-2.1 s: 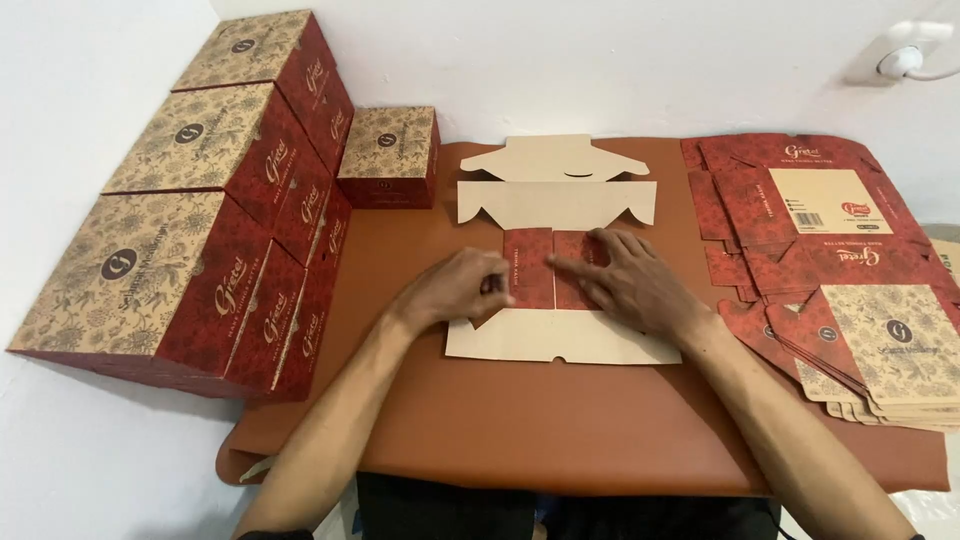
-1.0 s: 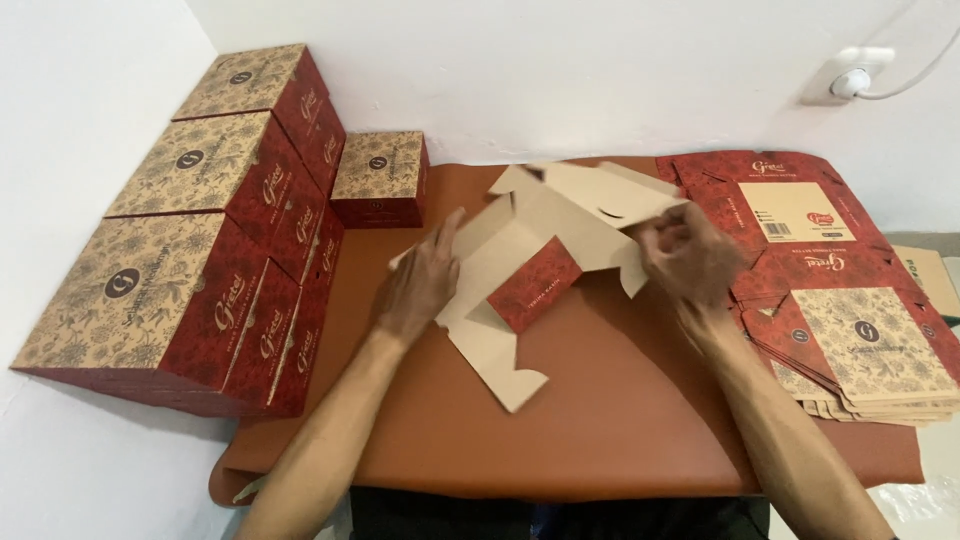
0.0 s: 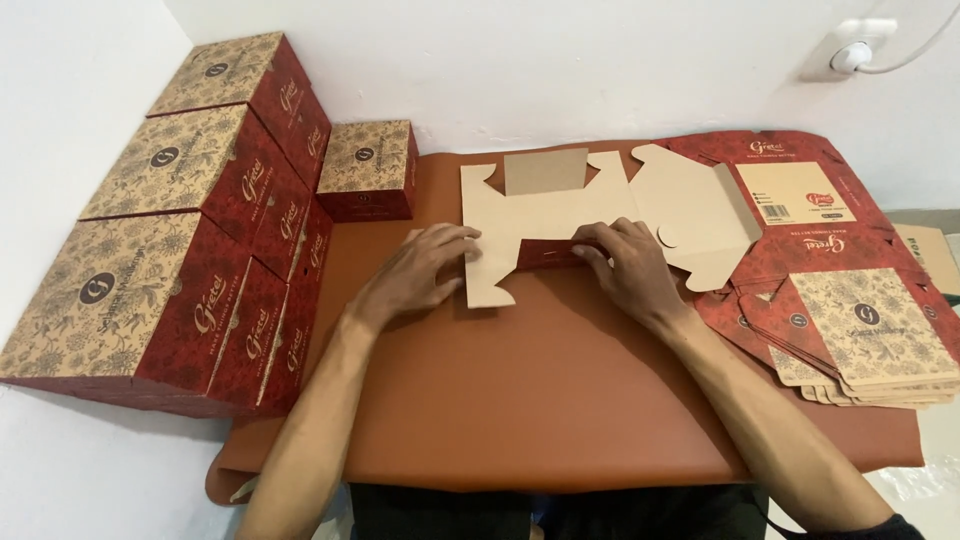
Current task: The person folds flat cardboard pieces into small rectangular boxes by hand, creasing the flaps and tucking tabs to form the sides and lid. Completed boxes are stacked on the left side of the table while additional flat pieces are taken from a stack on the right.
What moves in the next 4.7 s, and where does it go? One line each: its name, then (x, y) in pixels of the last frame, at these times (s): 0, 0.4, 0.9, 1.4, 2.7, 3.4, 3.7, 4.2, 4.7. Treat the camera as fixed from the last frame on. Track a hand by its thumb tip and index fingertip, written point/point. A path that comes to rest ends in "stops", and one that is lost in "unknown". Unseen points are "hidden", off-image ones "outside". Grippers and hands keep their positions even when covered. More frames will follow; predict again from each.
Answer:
red and tan folding cardboard box: (585, 222) (578, 225) (577, 225) (576, 224) (562, 215) (558, 218) (552, 216) (535, 217) (545, 253)
left hand: (452, 283)/(477, 258) (504, 269)/(498, 265) (511, 268)/(507, 250) (523, 269)/(524, 244) (514, 267)/(518, 229) (521, 273)/(527, 235) (524, 275)/(530, 237) (525, 276)/(531, 234) (463, 229)/(479, 208)
right hand: (579, 248)/(575, 237) (563, 260)/(559, 247) (551, 269)/(551, 257) (557, 271)/(554, 261) (580, 250)/(576, 234) (568, 253)/(566, 249) (563, 265)/(561, 257) (553, 273)/(554, 245) (612, 248)/(614, 238)

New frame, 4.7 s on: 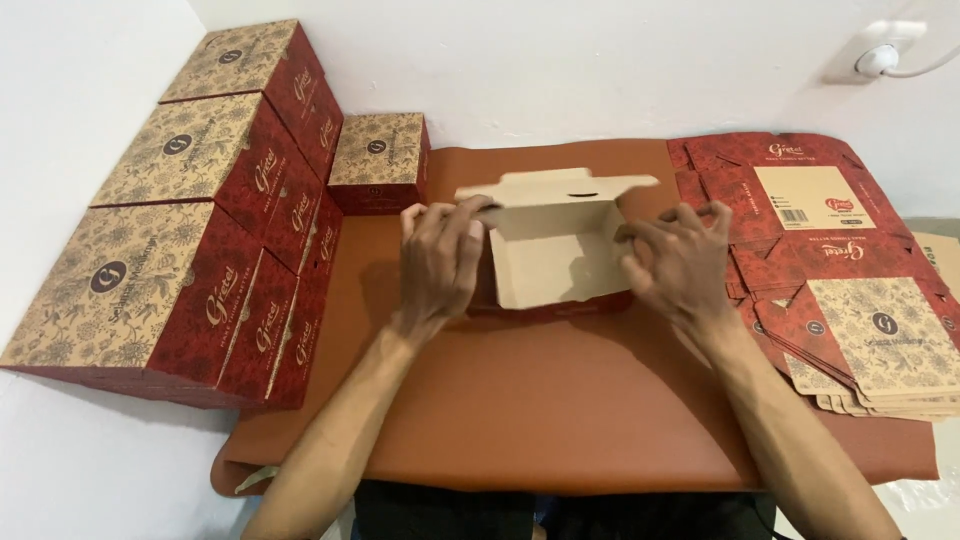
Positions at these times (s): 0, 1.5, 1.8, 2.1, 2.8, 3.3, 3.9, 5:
red and tan folding cardboard box: (558, 252) (535, 231) (532, 228) (547, 221) (537, 223) (537, 223) (550, 229) (555, 270)
left hand: (477, 225)/(493, 204) (529, 263)/(544, 233) (528, 257)/(547, 223) (500, 252)/(533, 245) (532, 260)/(529, 239) (539, 267)/(542, 257) (534, 287)/(534, 281) (468, 212)/(438, 167)
right hand: (626, 249)/(628, 239) (562, 275)/(579, 260) (556, 280)/(563, 268) (588, 263)/(605, 247) (564, 275)/(568, 244) (559, 279)/(554, 251) (570, 301)/(565, 259) (657, 202)/(673, 175)

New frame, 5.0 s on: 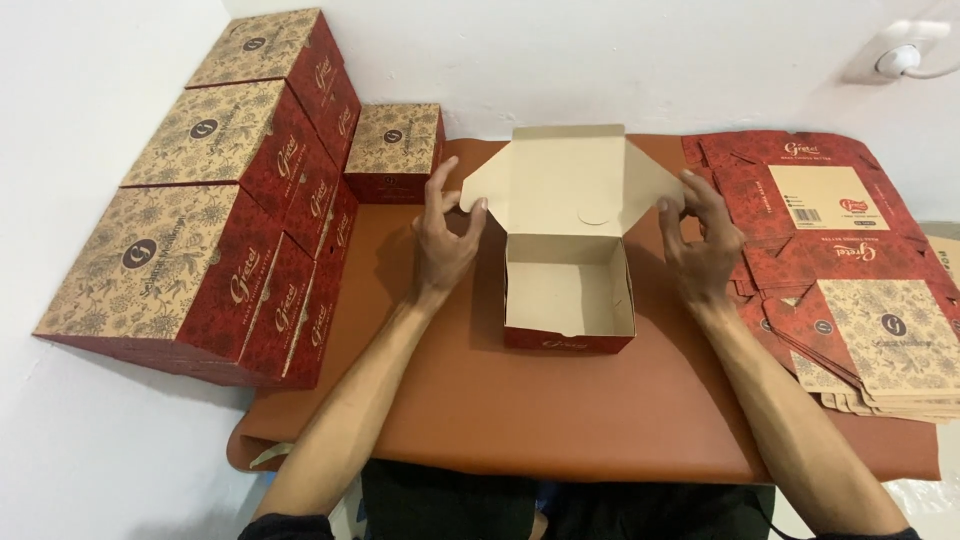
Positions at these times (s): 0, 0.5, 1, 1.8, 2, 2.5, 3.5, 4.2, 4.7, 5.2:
red and tan folding cardboard box: (567, 262) (572, 228) (570, 234) (566, 230) (565, 228) (565, 228) (547, 210) (537, 206) (398, 133) (391, 120)
left hand: (482, 203)/(455, 158) (497, 211)/(502, 187) (513, 242)/(523, 202) (530, 262)/(547, 227) (531, 248)/(551, 229) (532, 253)/(550, 238) (520, 269)/(516, 193) (536, 257)/(531, 224) (417, 190)/(405, 141) (429, 170)/(429, 136)
right hand: (670, 198)/(687, 171) (641, 211)/(656, 179) (630, 240)/(632, 194) (604, 252)/(602, 227) (603, 248)/(603, 229) (595, 256)/(596, 232) (603, 245)/(600, 199) (626, 228)/(636, 180) (604, 240)/(602, 199) (604, 243)/(598, 201)

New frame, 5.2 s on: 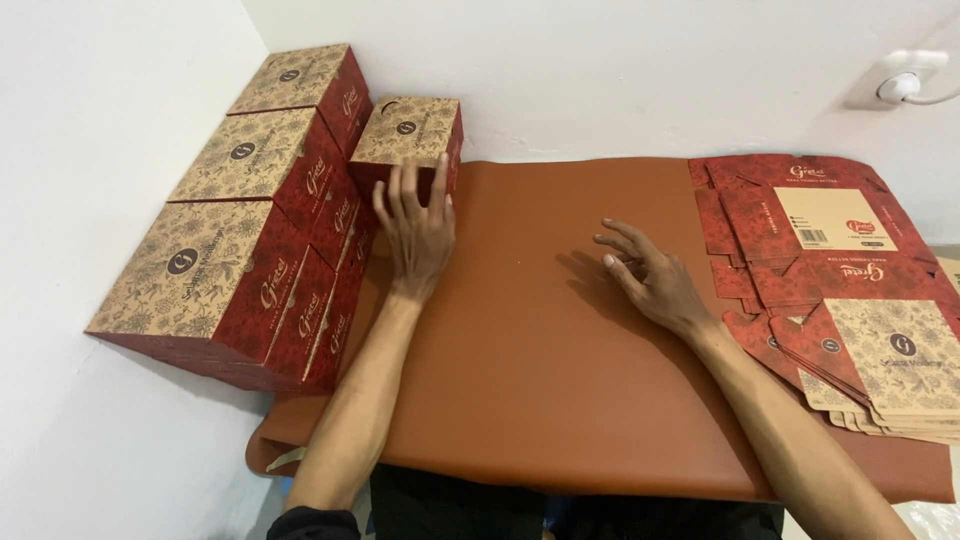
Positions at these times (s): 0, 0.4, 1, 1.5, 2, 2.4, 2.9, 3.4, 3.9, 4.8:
red and tan folding cardboard box: (850, 274) (850, 274) (850, 274) (853, 271) (888, 308) (880, 292) (856, 248) (645, 209) (532, 261) (522, 263)
left hand: (443, 189)/(443, 158) (447, 211)/(448, 161) (469, 222)/(475, 184) (468, 242)/(479, 205) (473, 247)/(488, 212) (481, 258)/(496, 223) (489, 260)/(495, 218) (466, 241)/(490, 200) (457, 253)/(450, 206) (424, 235)/(429, 219)
right hand: (608, 259)/(602, 220) (607, 260)/(601, 223) (730, 245)/(768, 232) (777, 226)/(772, 238) (840, 213)/(840, 218) (766, 208)/(812, 208) (893, 115)/(890, 151) (784, 112)/(785, 114) (600, 203)/(641, 197) (604, 214)/(608, 213)

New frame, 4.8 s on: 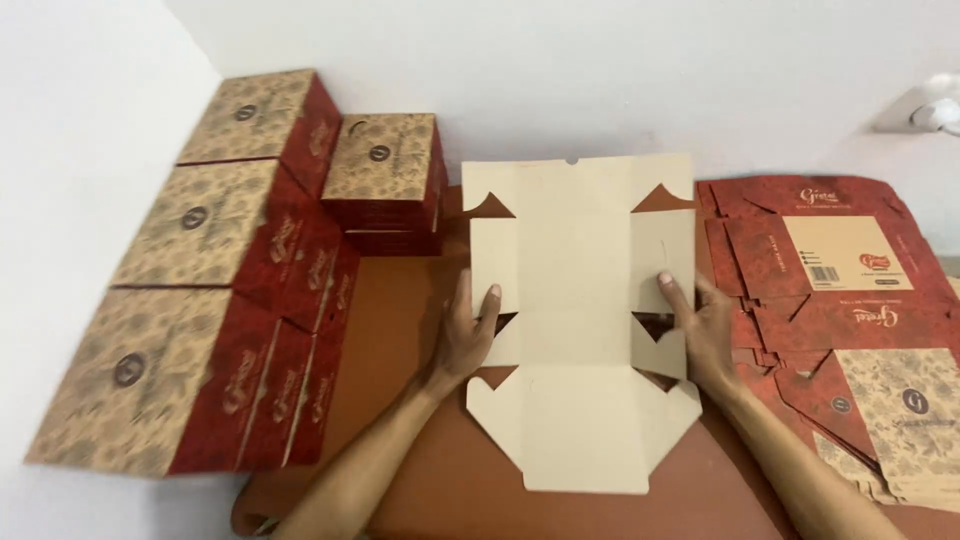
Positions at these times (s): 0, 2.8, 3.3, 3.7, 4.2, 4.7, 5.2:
red and tan folding cardboard box: (574, 315) (595, 303) (595, 303) (595, 303) (595, 303) (592, 292) (593, 285)
left hand: (493, 289)/(493, 272) (523, 273)/(518, 260) (525, 277)/(519, 261) (542, 274)/(532, 253) (535, 269)/(519, 239) (543, 286)/(526, 234) (543, 276)/(528, 243)

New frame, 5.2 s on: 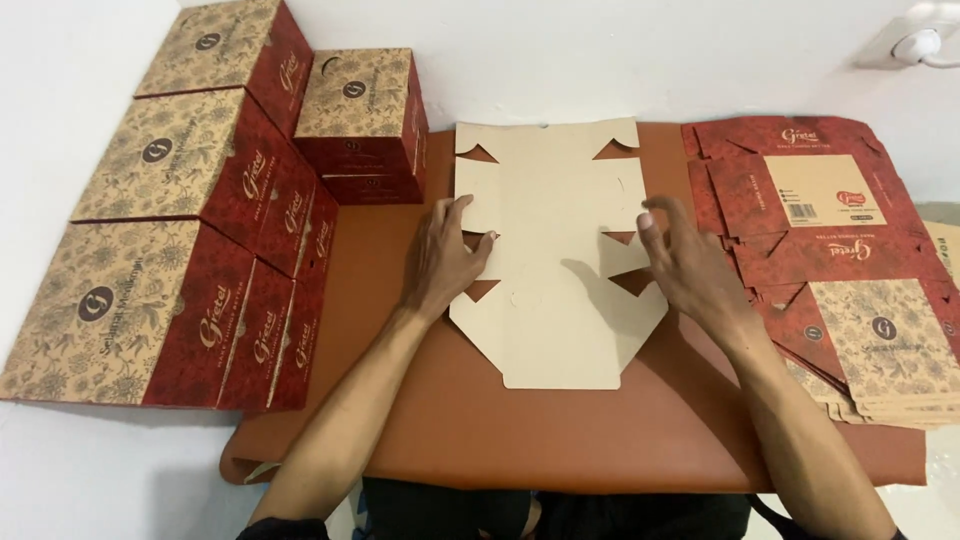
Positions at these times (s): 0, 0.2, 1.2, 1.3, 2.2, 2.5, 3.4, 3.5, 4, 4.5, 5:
left hand: (490, 239)/(471, 199) (490, 239)/(470, 199) (488, 227)/(470, 254) (494, 232)/(482, 253) (533, 329)/(533, 301) (530, 332)/(525, 298) (531, 339)/(526, 297) (538, 340)/(532, 294) (512, 321)/(485, 314) (554, 378)/(547, 338) (534, 383)/(543, 329)
right hand: (636, 216)/(643, 211) (655, 215)/(658, 177) (576, 322)/(563, 305) (574, 322)/(561, 304) (562, 322)/(557, 307) (562, 318)/(556, 308) (556, 313)/(566, 304) (557, 310)/(568, 299) (609, 307)/(638, 307) (591, 323)/(628, 315) (584, 375)/(618, 328)

